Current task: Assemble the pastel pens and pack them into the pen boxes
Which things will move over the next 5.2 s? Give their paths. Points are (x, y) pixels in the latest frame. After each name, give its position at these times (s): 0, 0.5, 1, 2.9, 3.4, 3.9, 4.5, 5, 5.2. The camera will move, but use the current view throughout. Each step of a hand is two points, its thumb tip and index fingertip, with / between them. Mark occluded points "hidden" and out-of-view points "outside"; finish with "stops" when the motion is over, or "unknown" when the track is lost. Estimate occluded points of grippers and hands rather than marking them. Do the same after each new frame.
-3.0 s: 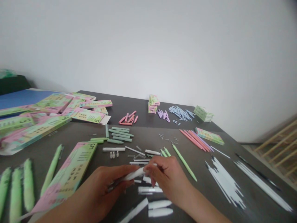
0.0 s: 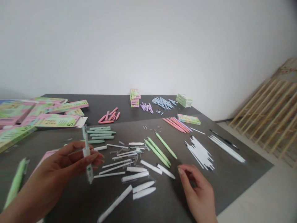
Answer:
white upper pen barrel with clip: (88, 165) (84, 164) (79, 163) (72, 162) (77, 166) (83, 170) (89, 174) (85, 179) (84, 186)
white upper pen barrel with clip: (151, 167) (151, 167) (151, 167) (156, 174) (84, 210) (91, 204) stops
white tapered lower pen barrel: (137, 169) (137, 169) (137, 169) (137, 169) (137, 169) (137, 169) (134, 169) (134, 143) (138, 137)
thin white ink refill: (86, 142) (80, 139) (73, 137) (67, 134) (77, 138) (86, 143) (97, 148) (101, 153) (103, 161)
right hand: (180, 172)/(178, 171) (181, 171)/(179, 170) (166, 170)/(160, 166) (161, 178)/(156, 171) (95, 211)/(100, 207) (146, 160)/(140, 161) (138, 170)/(136, 170) (133, 145)/(133, 145) (133, 137)/(134, 136)

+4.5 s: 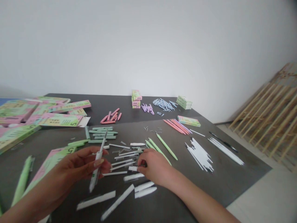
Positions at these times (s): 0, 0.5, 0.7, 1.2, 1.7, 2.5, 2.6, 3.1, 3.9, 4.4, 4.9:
white upper pen barrel with clip: (95, 172) (93, 176) (93, 182) (96, 186) (99, 187) (101, 190) (100, 190) (95, 185) (94, 179) (95, 178) (87, 148)
white tapered lower pen barrel: (136, 168) (135, 143) (139, 137) (134, 143) (122, 159) (121, 171) (121, 172) (123, 164) (120, 160) (122, 164) (117, 154)
thin white ink refill: (102, 147) (107, 152) (109, 159) (115, 164) hidden hidden hidden hidden hidden hidden hidden
left hand: (105, 160)/(108, 156) (106, 165)/(113, 159) (109, 173)/(117, 165) (111, 179)/(121, 170) (114, 179)/(122, 167) (118, 186)/(127, 173) (118, 188)/(128, 175) (117, 183)/(126, 173) (116, 176)/(116, 172) (111, 174)/(115, 173) (56, 146)/(68, 127)
right hand: (140, 169)/(139, 169) (137, 145)/(137, 145) (139, 137)/(139, 136) (134, 141)/(134, 141) (126, 156)/(122, 158) (115, 161)/(135, 173) (115, 161)/(135, 175) (131, 162)/(124, 163) (125, 161)/(122, 159) (128, 164)/(124, 167) (125, 150)/(124, 168)

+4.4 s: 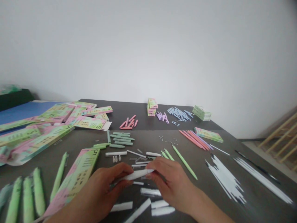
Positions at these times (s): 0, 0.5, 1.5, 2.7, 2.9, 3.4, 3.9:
white upper pen barrel with clip: (119, 182) (114, 152) (103, 172) (99, 180) (99, 179) (93, 183) (97, 178)
white tapered lower pen barrel: (143, 173) (139, 162) (121, 205) (120, 213) (119, 215) (119, 214) (121, 210)
left hand: (132, 181)/(134, 180) (97, 149)/(104, 132) (106, 154)/(120, 159) (95, 155)/(120, 163) (94, 154)/(119, 164) (92, 161)/(117, 169) (94, 156)/(119, 163)
right hand: (150, 174)/(145, 176) (147, 159)/(145, 178) (124, 210)/outside (124, 214)/outside (121, 221)/outside (124, 220)/outside (125, 215)/outside

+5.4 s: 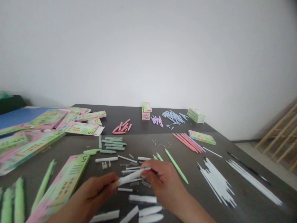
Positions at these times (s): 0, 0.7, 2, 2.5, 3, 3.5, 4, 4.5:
white upper pen barrel with clip: (110, 186) (113, 181) (115, 178) (115, 176) (117, 180) (119, 184) (111, 167) (114, 171)
white tapered lower pen barrel: (139, 173) (141, 170) (150, 164) (168, 178) (160, 187) stops
thin white ink refill: hidden hidden (135, 170) (134, 168) (137, 173) (140, 180) (143, 147) (141, 150)
left hand: (119, 186)/(116, 198) (120, 184)/(123, 185) (119, 182)/(121, 184) (116, 179)/(119, 178) unknown
right hand: (144, 172)/(141, 180) (138, 176)/(140, 157) (152, 164)/(152, 162) (172, 178)/(170, 179) (164, 192)/(160, 182) (147, 179)/(141, 183) (152, 146)/(151, 147) (146, 149)/(143, 149)

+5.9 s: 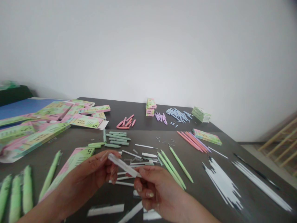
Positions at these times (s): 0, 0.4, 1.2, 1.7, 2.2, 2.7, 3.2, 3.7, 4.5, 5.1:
white upper pen barrel with clip: (123, 165) (119, 159) (122, 161) (95, 191) (95, 196) (96, 200) (97, 205) (107, 187) (107, 188) (107, 190)
small white pen click mechanism: hidden (138, 172) (138, 170) (140, 173) (132, 183) (135, 184) (130, 180) (130, 186) stops
left hand: (111, 155)/(120, 161) (109, 151)/(114, 152) (107, 159)/(116, 158) (118, 162)/(118, 174) (133, 181)/(125, 197) (127, 173)/(118, 194) (125, 172)/(118, 192) (127, 177)/(118, 195) (126, 182)/(117, 199) (127, 185)/(119, 201)
right hand: (137, 169)/(132, 173) (140, 166)/(133, 172) (143, 162)/(135, 170) (139, 169)/(136, 175) (131, 190)/(126, 191) (136, 191)/(140, 191) (140, 184)/(131, 182) (133, 192)/(134, 190) (133, 190)/(133, 194) (133, 184)/(134, 194)

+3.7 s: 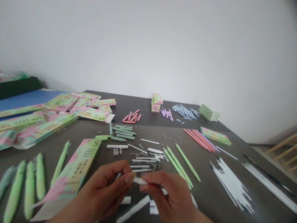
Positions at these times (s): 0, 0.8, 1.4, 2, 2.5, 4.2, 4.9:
white upper pen barrel with clip: (116, 180) (116, 181) (115, 183) (107, 165) hidden hidden hidden
small white pen click mechanism: (140, 181) (141, 182) (141, 181) (158, 153) (155, 164) (156, 161) (157, 161)
left hand: (137, 172)/(127, 188) (136, 176)/(125, 192) (136, 180)/(127, 194) (124, 167)/(116, 177) (124, 182)/(118, 191) (130, 174)/(133, 178) (143, 171)/(144, 177)
right hand: (143, 187)/(143, 185) (142, 185)/(142, 189) (142, 179)/(142, 188) (163, 154)/(161, 157) (157, 166)/(155, 165) (161, 161)/(157, 161) (162, 163)/(157, 161)

